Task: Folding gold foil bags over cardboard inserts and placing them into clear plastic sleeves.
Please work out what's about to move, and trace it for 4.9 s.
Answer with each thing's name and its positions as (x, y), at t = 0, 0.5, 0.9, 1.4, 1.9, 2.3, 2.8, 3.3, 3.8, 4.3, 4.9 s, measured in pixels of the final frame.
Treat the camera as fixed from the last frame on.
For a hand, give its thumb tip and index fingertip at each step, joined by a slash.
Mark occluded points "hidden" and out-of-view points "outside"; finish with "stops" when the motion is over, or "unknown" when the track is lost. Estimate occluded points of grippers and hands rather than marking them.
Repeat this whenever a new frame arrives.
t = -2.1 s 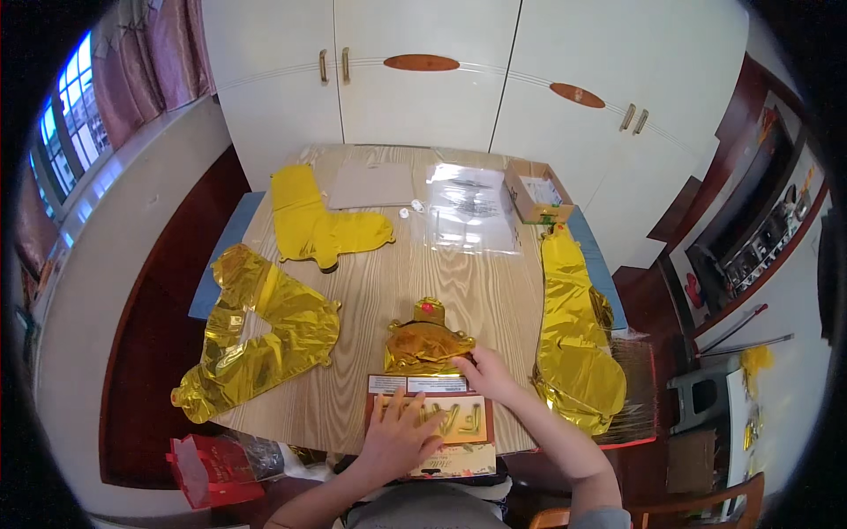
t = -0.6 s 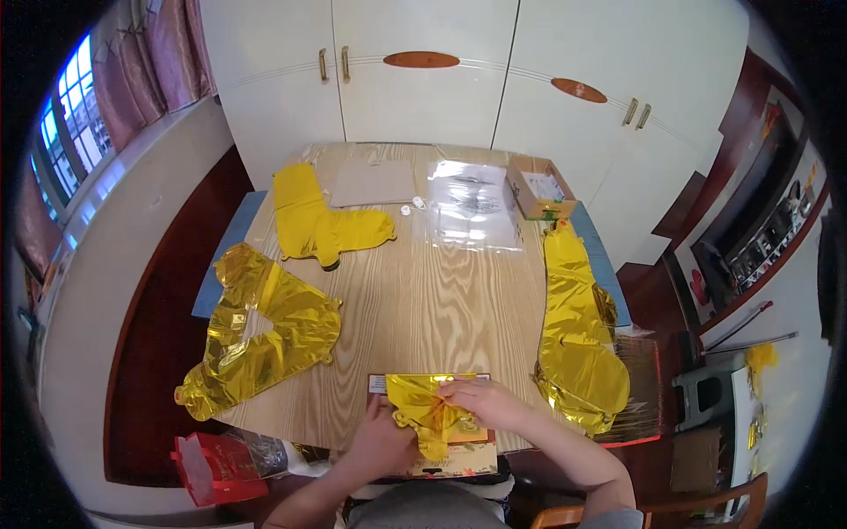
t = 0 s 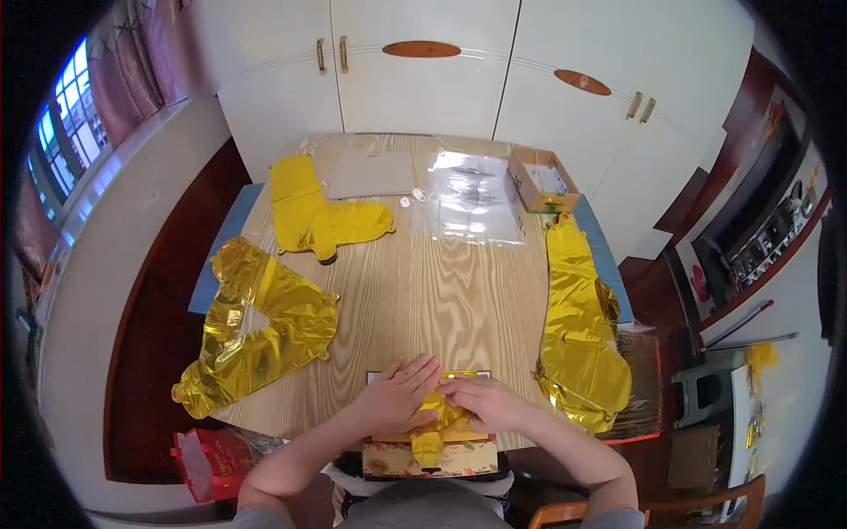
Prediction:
left hand: (436, 413)/(436, 369) (434, 414)/(436, 368) (410, 415)/(405, 367) (424, 393)/(428, 346) (451, 417)/(470, 372) (451, 419)/(471, 374) (454, 410)/(470, 374) (456, 404)/(473, 371) (457, 403)/(474, 370) (457, 406)/(475, 370) (455, 407)/(476, 377)
right hand: (463, 420)/(452, 402) (446, 421)/(460, 380) (445, 430)/(463, 377) (445, 430)/(463, 377) (434, 459)/(441, 415) (433, 434)/(439, 410) (448, 423)/(442, 416) (443, 419)/(438, 413) (447, 418)/(442, 411) (443, 424)/(435, 414) (432, 477)/(432, 433)

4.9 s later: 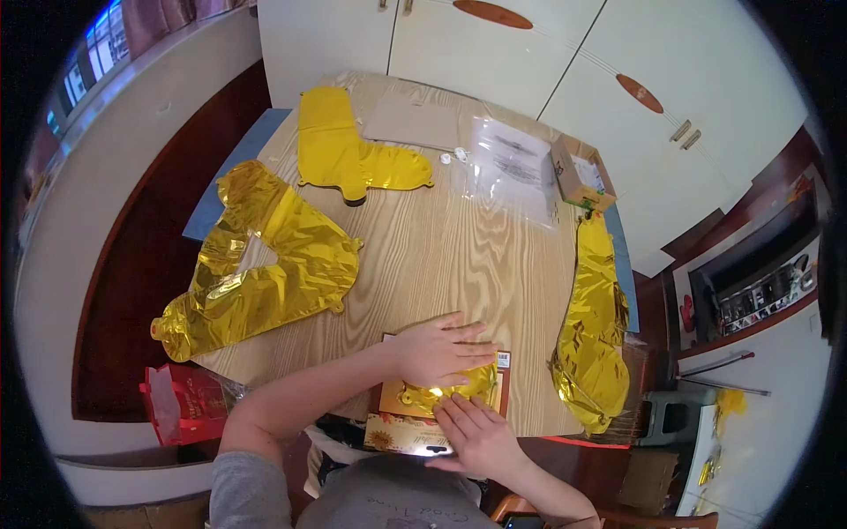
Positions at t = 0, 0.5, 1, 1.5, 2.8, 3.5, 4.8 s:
printed cardboard insert: (437, 402) (437, 402) (437, 402) (437, 402) (437, 402) (437, 402) (579, 425)
left hand: (464, 383)/(490, 356) (462, 387)/(487, 377) (459, 397)/(484, 387) (455, 400)/(481, 389) (419, 449)/(441, 391) (453, 391)/(476, 350) (434, 440)/(451, 394)
right hand: (430, 455)/(439, 409) (431, 452)/(444, 413) (459, 432)/(465, 404) (488, 367)/(488, 347) (462, 400)/(482, 355) (465, 396)/(484, 357) (625, 461)/(631, 453)

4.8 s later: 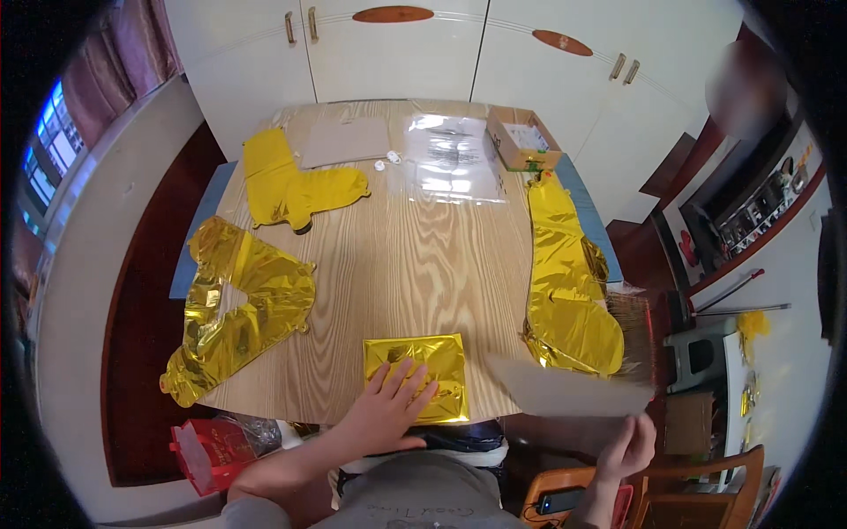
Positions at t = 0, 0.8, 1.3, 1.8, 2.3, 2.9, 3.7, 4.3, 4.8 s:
folded gold foil balloon: (417, 377) (382, 356) (410, 345) (409, 348) (416, 348) (412, 347) (408, 347) (402, 348) (394, 349)
printed cardboard insert: (572, 391) (437, 350) (415, 352) (415, 352) (415, 352) (415, 352) (415, 352) (415, 352) (404, 348)
left hand: (425, 434)/(430, 386) (353, 355)/(366, 350) (387, 337)/(398, 339) (372, 348)/(374, 334) (410, 384)/(413, 323) (396, 389)/(393, 315) (394, 381)/(374, 314) (385, 367)/(363, 311) (350, 339)/(342, 319)
right hand: (629, 419)/(633, 410) (466, 356)/(467, 332) (435, 373)/(444, 315) (432, 384)/(441, 318) (433, 390)/(440, 319) (435, 387)/(428, 309) (424, 371)/(416, 295) (415, 372)/(402, 308) (414, 377)/(401, 310)

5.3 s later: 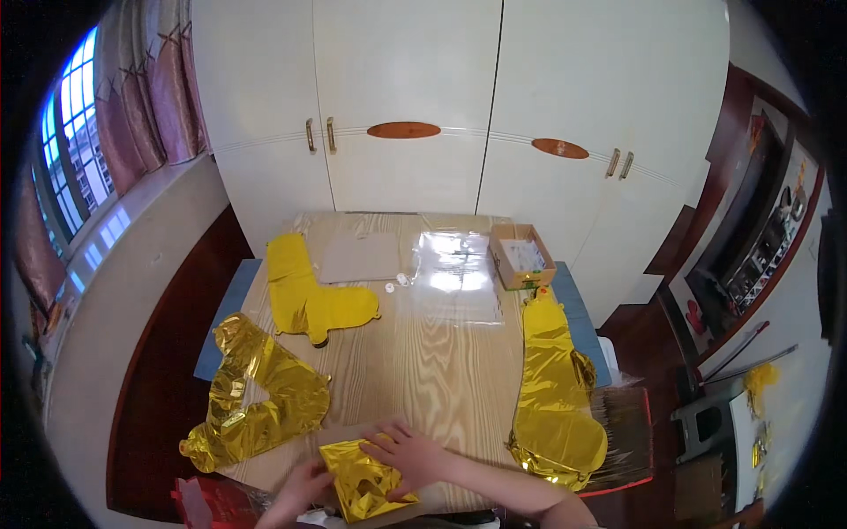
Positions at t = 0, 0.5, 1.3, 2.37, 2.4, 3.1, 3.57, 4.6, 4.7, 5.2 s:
folded gold foil balloon: (367, 477) (356, 483) (355, 478) (366, 471) (365, 470) (359, 486) (377, 491) (371, 465) stops
printed cardboard insert: (373, 473) (366, 476) (361, 468) (380, 461) (379, 461) (373, 481) (391, 488) (380, 461) stops
clear plastic sleeve: (455, 275) (455, 275) (456, 276) (449, 276) (447, 276) (437, 361) (438, 379) (440, 399) stops
left hand: (335, 471)/(340, 464) (342, 511)/(347, 511) (346, 514)/(347, 513) (358, 510)/(363, 503) (357, 510)/(362, 502) (346, 515)/(352, 506) (361, 518)/(368, 514) (365, 495)/(372, 490) (369, 494)/(376, 489) (378, 493)/(384, 489)
right hand: (390, 495)/(363, 442) (435, 329)/(448, 300) (415, 307)/(430, 283) (454, 304)/(458, 301) (453, 305)/(457, 304) (431, 423)/(439, 412) (431, 433)/(433, 419) (423, 443)/(428, 441) (421, 443)/(425, 440) (420, 445)/(412, 429)

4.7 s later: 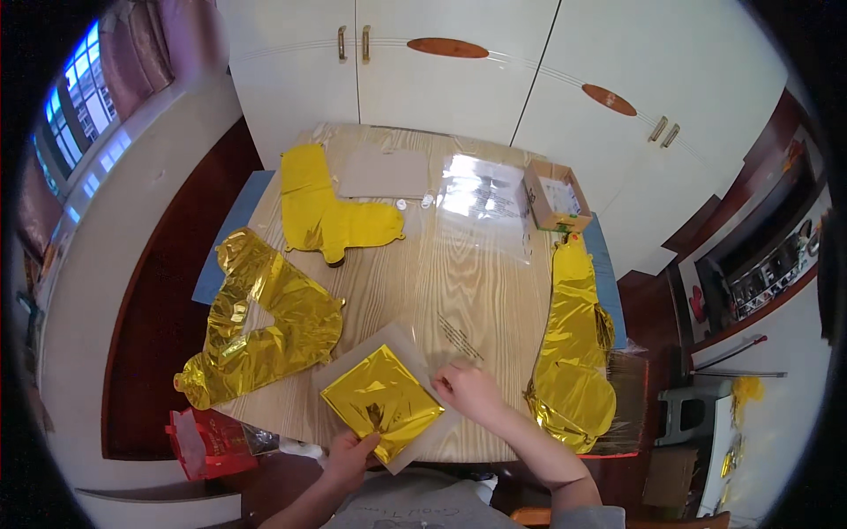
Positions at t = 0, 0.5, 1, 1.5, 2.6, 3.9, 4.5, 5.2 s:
folded gold foil balloon: (381, 402) (385, 403) (384, 401) (384, 400) (390, 406) (410, 391) (416, 388) (410, 378)
printed cardboard insert: (389, 397) (392, 399) (393, 396) (392, 394) (403, 399) (416, 383) (420, 382) (411, 378)
clear plastic sleeve: (462, 335) (458, 333) (453, 330) (440, 335) (418, 382) (419, 380) (421, 378) (411, 374)
left hand: (375, 434)/(382, 429) (385, 435)/(391, 429) (386, 434)/(389, 429) (387, 430)/(391, 426) (375, 440)/(383, 442) (389, 423)/(394, 418) (395, 447)/(392, 437) (394, 446)/(400, 430)
right hand: (437, 383)/(441, 379) (435, 385)/(429, 366) (420, 366)/(418, 351) (420, 371)/(417, 367) (405, 408)/(403, 403) (400, 421)/(403, 418) (409, 421)/(409, 412) (416, 423)/(412, 401)

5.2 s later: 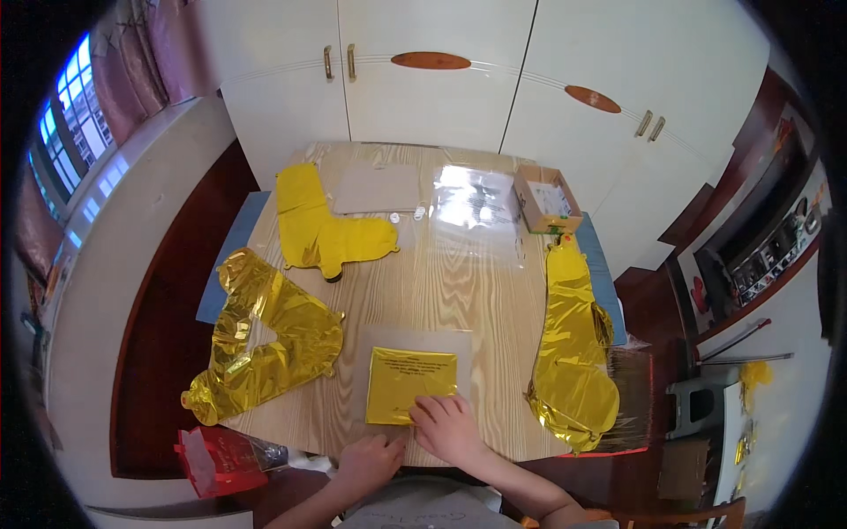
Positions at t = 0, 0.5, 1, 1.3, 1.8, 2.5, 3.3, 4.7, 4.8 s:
folded gold foil balloon: (412, 386) (411, 386) (413, 379) (413, 377) (410, 372) (409, 348) (402, 342) (407, 363) (406, 363)
printed cardboard insert: (413, 386) (411, 383) (412, 378) (413, 374) (410, 370) (409, 348) (403, 343) (405, 358) (404, 359)
clear plastic sleeve: (413, 382) (411, 380) (412, 375) (413, 373) (410, 368) (409, 348) (403, 343) (405, 357) (405, 357)
small white ribbon roll: (394, 218) (394, 218) (394, 218) (394, 218) (394, 218) (394, 218) (384, 280) hidden hidden
left hand: (399, 454)/(405, 438) (396, 452)/(403, 438) (396, 452)/(407, 437) (396, 448)/(409, 433) (391, 433)/(397, 417) (381, 375)/(394, 351) (373, 365)/(382, 347) (399, 402)/(393, 375) (409, 397)/(403, 366)
right hand: (420, 430)/(414, 408) (416, 427)/(405, 402) (415, 421)/(408, 398) (419, 421)/(414, 403) (423, 414)/(414, 399) (423, 273)/(416, 263) (397, 286)/(391, 279) (450, 378)/(442, 362) (450, 320)/(444, 313)

